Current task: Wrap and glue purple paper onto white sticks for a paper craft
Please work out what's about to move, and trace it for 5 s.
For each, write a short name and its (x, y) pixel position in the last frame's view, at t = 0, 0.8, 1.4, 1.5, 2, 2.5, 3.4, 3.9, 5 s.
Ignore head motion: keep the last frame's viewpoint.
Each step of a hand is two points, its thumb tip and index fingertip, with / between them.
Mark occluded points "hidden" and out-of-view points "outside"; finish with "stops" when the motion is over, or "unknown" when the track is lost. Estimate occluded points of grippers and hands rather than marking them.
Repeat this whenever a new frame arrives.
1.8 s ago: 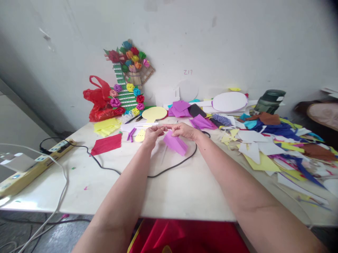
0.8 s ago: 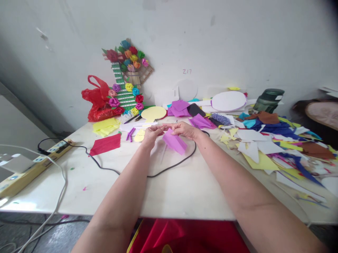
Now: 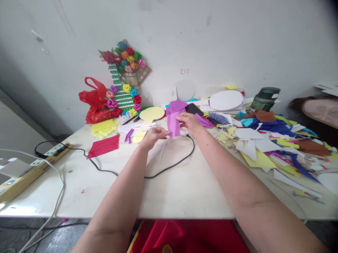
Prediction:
purple crepe paper piece: (174, 124) (163, 129) (147, 121) (148, 121) (153, 125) (151, 125) (162, 133) (165, 138) (167, 138)
thin white stick: (176, 136) (173, 135) hidden hidden hidden hidden (167, 122) (164, 126) (165, 127)
left hand: (169, 134)/(167, 135) (158, 126)/(156, 129) (145, 120)/(145, 121) (146, 121)/(146, 121) (150, 123)/(149, 123) (148, 123)/(147, 123) (161, 129)/(159, 131) (161, 129)/(160, 130) (162, 128)/(162, 131)
right hand: (177, 118)/(180, 119) (165, 124)/(167, 126) (156, 142)/(154, 143) (156, 142)/(154, 144) (159, 139)/(157, 140) (160, 138)/(159, 138) (167, 123)/(166, 122) (167, 127)/(166, 126) (168, 128)/(166, 124)

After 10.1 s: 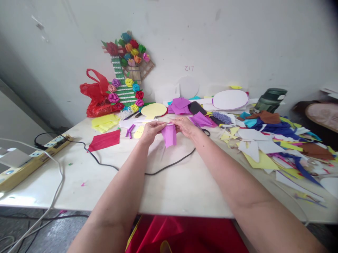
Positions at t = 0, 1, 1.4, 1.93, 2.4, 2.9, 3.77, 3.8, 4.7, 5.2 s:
right hand: (169, 120)/(171, 124) (169, 125)/(171, 126) (168, 126)/(169, 126) (168, 128)/(168, 127) (168, 129)/(168, 128) (169, 128)/(168, 128) (169, 126)/(169, 125) stops

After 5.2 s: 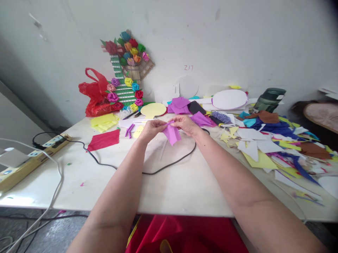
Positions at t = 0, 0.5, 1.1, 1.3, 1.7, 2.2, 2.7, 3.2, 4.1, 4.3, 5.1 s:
left hand: (169, 126)/(169, 126) (169, 127)/(169, 126) (168, 127)/(168, 125) (167, 126)/(167, 123) (166, 125)/(166, 121) (165, 126)/(165, 122) (166, 126)/(165, 123) (160, 122)/(162, 121) (168, 124)/(165, 127) stops
right hand: (171, 125)/(169, 122) (168, 125)/(168, 124) (171, 125)/(169, 123) (170, 124)/(169, 121) (171, 123)/(170, 119) (171, 124)/(169, 121) (170, 123)/(170, 121) (170, 124)/(171, 122) (170, 119)/(169, 122) (169, 123)/(169, 122) (169, 124)/(169, 122)

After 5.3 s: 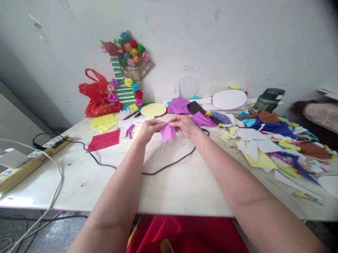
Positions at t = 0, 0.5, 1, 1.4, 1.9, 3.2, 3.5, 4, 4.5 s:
purple crepe paper piece: (168, 132) (169, 131) (171, 135) (172, 135) (169, 126) (158, 118) (158, 120) (162, 123) (163, 124)
white corded hot glue gun: hidden hidden hidden hidden hidden (174, 128) (180, 121) (177, 113) (177, 114)
left hand: (165, 125)/(165, 125) (168, 126)/(166, 125) (168, 127)/(169, 128) (169, 132)/(168, 134) (166, 125)/(164, 129) (152, 120)/(152, 122) (153, 120)/(152, 122) (157, 123)/(158, 124) (158, 123)/(159, 124)
right hand: (169, 125)/(169, 122) (169, 123)/(170, 123) (169, 126)/(170, 124) (169, 129)/(167, 124) (173, 126)/(169, 120) (180, 132)/(180, 126) (182, 124)/(184, 122) (174, 121)/(176, 124) (174, 121)/(177, 125)

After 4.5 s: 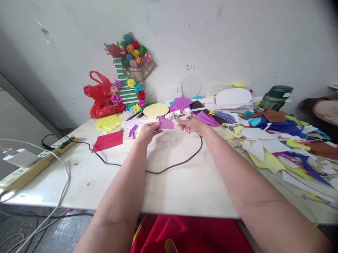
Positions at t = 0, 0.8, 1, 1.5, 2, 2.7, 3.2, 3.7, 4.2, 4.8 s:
purple crepe paper piece: (166, 124) (166, 125) (167, 125) (167, 125) (166, 124) (164, 124) (164, 123) (163, 122) (161, 122) (158, 119)
thin white stick: (164, 131) (165, 132) (165, 132) (165, 132) (164, 131) hidden hidden hidden hidden (158, 127)
white corded hot glue gun: (180, 114) (180, 114) (180, 114) (180, 114) (179, 115) (178, 116) (178, 117) (177, 118) (176, 119) (184, 122)
left hand: (161, 123)/(162, 124) (162, 123)/(163, 125) (162, 123)/(164, 125) (162, 123)/(164, 125) (162, 123)/(163, 124) (160, 122)/(162, 123) (160, 122)/(161, 124) (160, 122)/(160, 123) (159, 121)/(160, 123) (155, 118)/(155, 120)
right hand: (177, 121)/(180, 125) (176, 122)/(181, 124) (176, 121)/(181, 123) (176, 121)/(181, 123) (176, 123)/(180, 124) (175, 125)/(180, 125) (175, 127)/(181, 126) (175, 127)/(180, 127) (175, 129)/(178, 128) (181, 128)/(183, 124)

